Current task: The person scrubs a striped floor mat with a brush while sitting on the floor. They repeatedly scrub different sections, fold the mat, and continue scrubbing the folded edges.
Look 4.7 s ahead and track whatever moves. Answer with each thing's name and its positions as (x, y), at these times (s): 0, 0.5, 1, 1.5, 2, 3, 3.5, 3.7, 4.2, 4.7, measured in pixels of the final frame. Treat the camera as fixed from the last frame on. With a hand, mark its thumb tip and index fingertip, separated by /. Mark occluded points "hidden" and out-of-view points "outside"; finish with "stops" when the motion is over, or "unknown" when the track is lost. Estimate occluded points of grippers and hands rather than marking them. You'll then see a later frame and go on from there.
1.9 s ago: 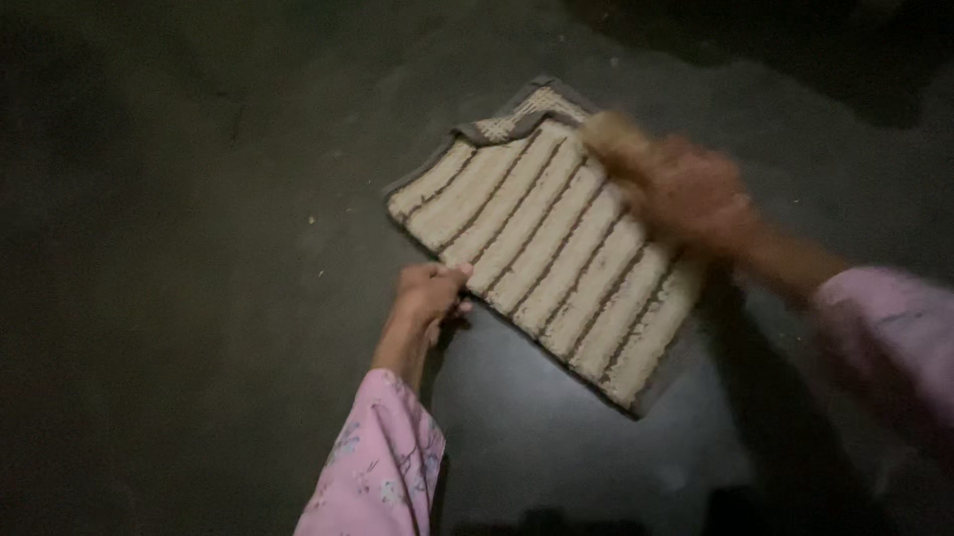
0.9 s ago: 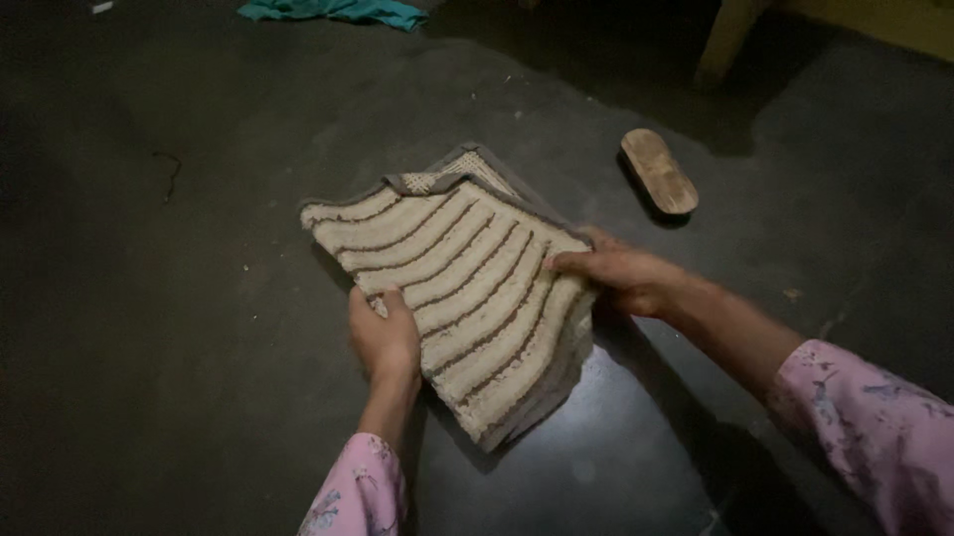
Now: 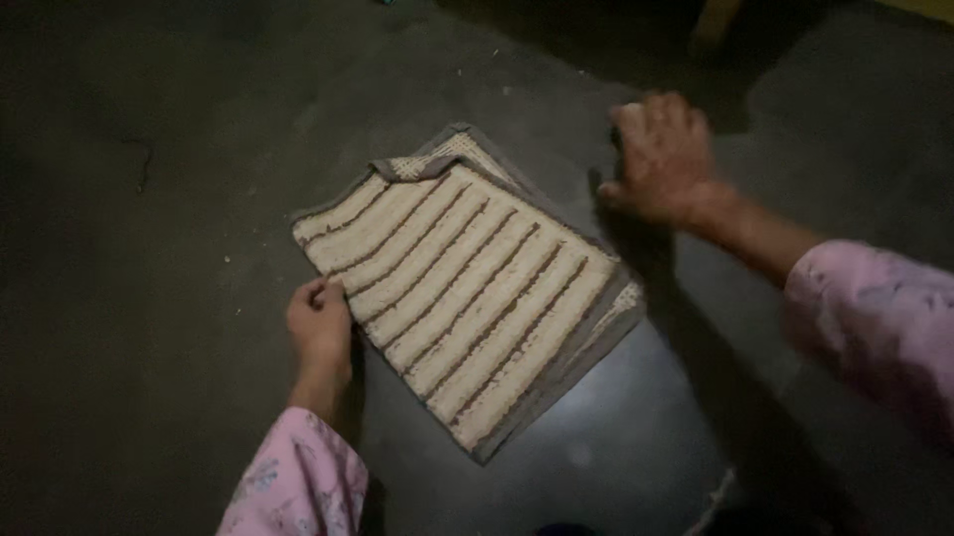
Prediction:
beige striped floor mat: (467, 290) (482, 288) (481, 278) (469, 287) (441, 307) (452, 299) (456, 313) (451, 296) (457, 290) (455, 298)
wooden scrub brush: (638, 141) (606, 139) (315, 253) (473, 104) (323, 241) (328, 222) (314, 259) (356, 218) (363, 209) (391, 196)
left hand: (336, 282)/(327, 282) (324, 261)/(323, 260) (321, 277)/(314, 265) (323, 280)/(313, 257) (311, 272)/(304, 250) (308, 274)/(303, 234) (308, 280)/(302, 237) (307, 277)/(309, 240) stops
right hand: (602, 193)/(620, 121) (604, 161)/(612, 110) (330, 294)/(296, 243) (460, 120)/(482, 84) (346, 269)/(324, 230) (361, 259)/(335, 206) (358, 292)/(319, 253) (391, 255)/(354, 216) (383, 245)/(363, 198) (406, 207)/(420, 171)

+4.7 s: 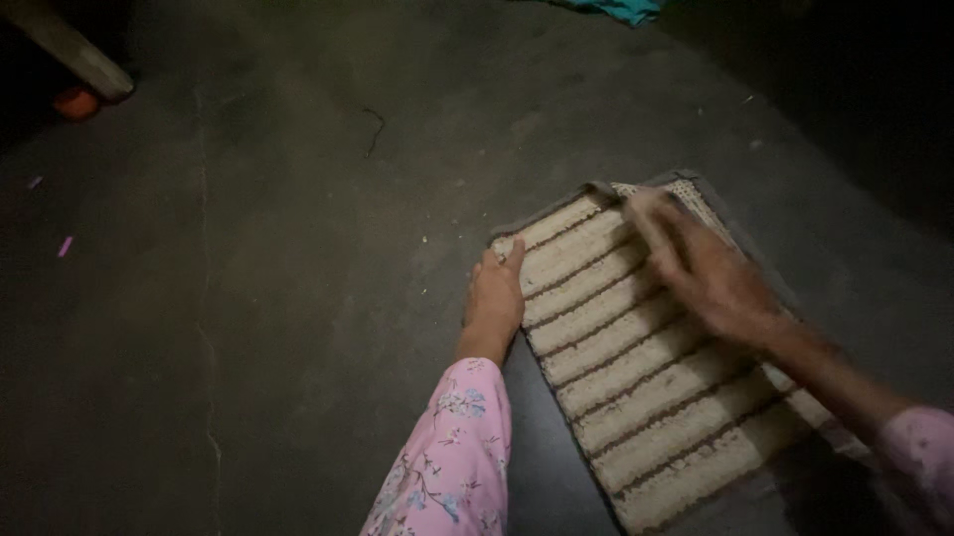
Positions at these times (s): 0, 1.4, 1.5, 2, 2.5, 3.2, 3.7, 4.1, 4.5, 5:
wooden scrub brush: (659, 235) (724, 236) (723, 234) (727, 229) (728, 230) (735, 227) (722, 261) (716, 256) (750, 340) (750, 340)
left hand: (501, 279)/(520, 240) (563, 241)/(561, 242) (571, 234)/(570, 234) (624, 246)/(620, 208) (603, 239)/(604, 239) (597, 203)/(605, 214) (596, 208)/(601, 214) (609, 206)/(615, 209) (606, 206)/(611, 211) (634, 231)/(621, 219)
right hand: (656, 248)/(668, 210) (700, 263)/(719, 218) (700, 263)/(721, 218) (695, 266)/(718, 218) (696, 265)/(719, 217) (730, 248)/(737, 222) (736, 256)/(722, 236) (668, 284)/(675, 241) (680, 267)/(685, 252) (656, 234)/(646, 226)

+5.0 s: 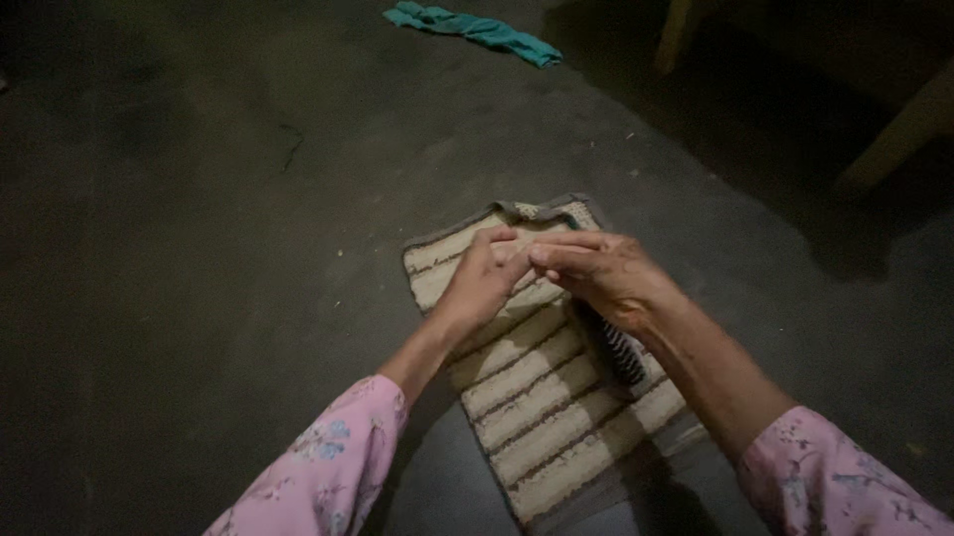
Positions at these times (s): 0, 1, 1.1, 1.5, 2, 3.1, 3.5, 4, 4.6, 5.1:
left hand: (528, 251)/(520, 240) (543, 275)/(551, 268) (545, 283)/(552, 280) (523, 264)/(528, 260) (530, 270)/(531, 287) (554, 279)/(563, 284) (647, 242)/(639, 269) (713, 235)/(687, 282) (768, 272)/(756, 283) (750, 261)/(741, 295)
right hand: (541, 254)/(537, 246) (550, 251)/(531, 251) (554, 261)/(542, 256) (552, 283)/(542, 283) (556, 289)/(548, 279) (564, 286)/(563, 281) (692, 249)/(680, 232) (753, 253)/(740, 279) (809, 243)/(820, 302) (820, 263)/(813, 249)

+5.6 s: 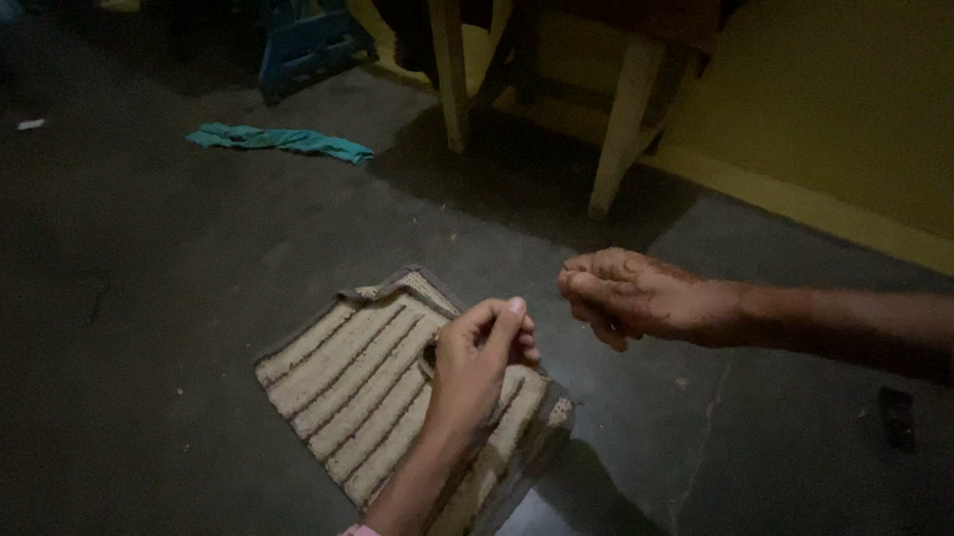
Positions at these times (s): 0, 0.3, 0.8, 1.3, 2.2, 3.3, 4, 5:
left hand: (520, 306)/(528, 332) (518, 304)/(537, 335) (531, 312)/(535, 314) (557, 331)/(564, 327) (571, 357)/(576, 342) (590, 352)/(578, 348) (653, 292)/(650, 283) (750, 325)/(756, 311)
right hand: (574, 276)/(598, 313) (552, 304)/(559, 334) (563, 334)/(568, 359) (567, 334)/(555, 347) (584, 368)/(581, 375) (593, 341)/(564, 332) (677, 268)/(666, 277) (764, 319)/(737, 341)

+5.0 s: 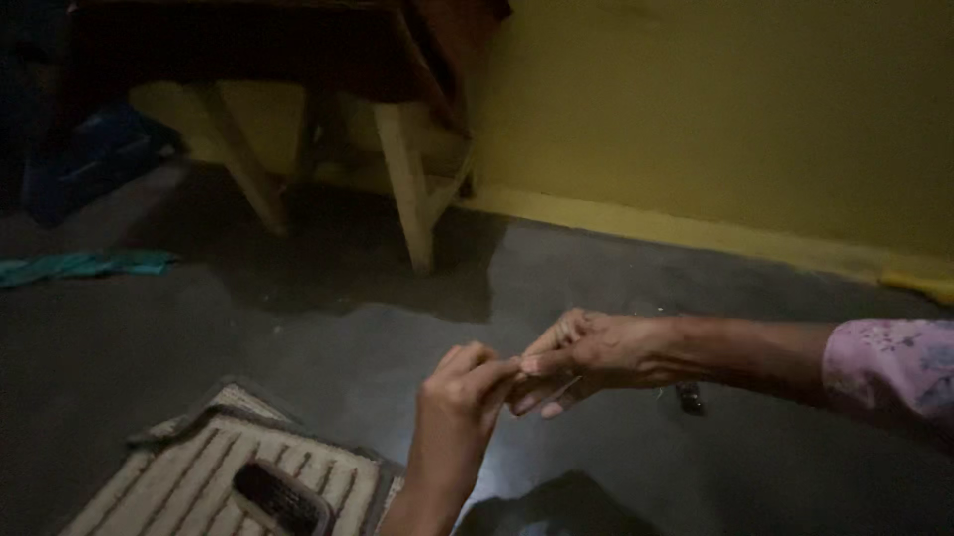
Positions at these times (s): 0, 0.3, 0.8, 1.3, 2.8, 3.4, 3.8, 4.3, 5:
beige striped floor mat: (224, 484) (224, 484) (224, 484) (224, 484) (224, 484) (224, 484) (224, 484) outside outside
wooden scrub brush: (280, 500) (280, 500) (280, 500) (280, 500) (280, 500) (298, 535) (265, 513) outside (136, 400)
left hand: (518, 377)/(521, 362) (585, 361)/(577, 362) (682, 287)/(675, 296) (668, 355)/(665, 360) (275, 371)/(286, 364) (126, 521)/(112, 514) outside outside outside
right hand: (527, 368)/(518, 391) (596, 347)/(592, 363) (698, 287)/(693, 319) (706, 403)/(705, 388) (497, 362)/(481, 325) outside/(296, 499) outside/(283, 471) outside (154, 433)/(159, 412)

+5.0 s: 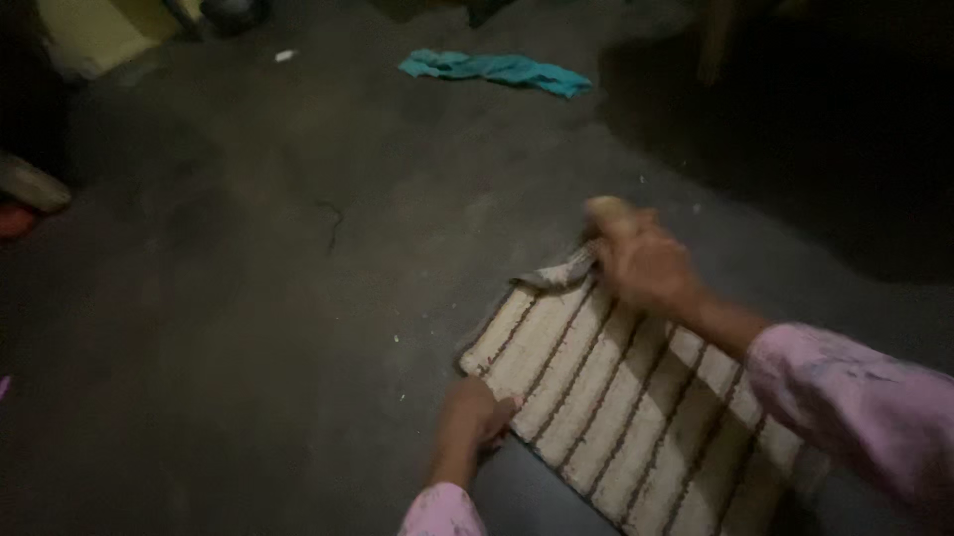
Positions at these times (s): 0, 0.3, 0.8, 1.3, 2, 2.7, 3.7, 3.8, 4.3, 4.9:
beige striped floor mat: (634, 402) (631, 404) (645, 415) (664, 423) (672, 384) (750, 326) (733, 323) (746, 322) (849, 252) (825, 172)
wooden scrub brush: (619, 231) (526, 328) (596, 298) (640, 353) (809, 238) (950, 141) outside outside hidden outside
left hand: (514, 406)/(487, 420) (498, 413)/(468, 417) (519, 422)/(456, 407) (504, 316)/(497, 313) (730, 169)/(746, 204) (746, 98)/(791, 136) (800, 72)/(773, 161) (803, 61)/(780, 159) (872, 124)/outside (920, 97)/outside
right hand: (586, 264)/(586, 242) (541, 358)/(499, 333) (583, 319)/(571, 273) (611, 337)/(610, 336) (775, 310)/(819, 167) (859, 208)/(947, 15) (886, 190)/(905, 6) (912, 172)/outside outside outside

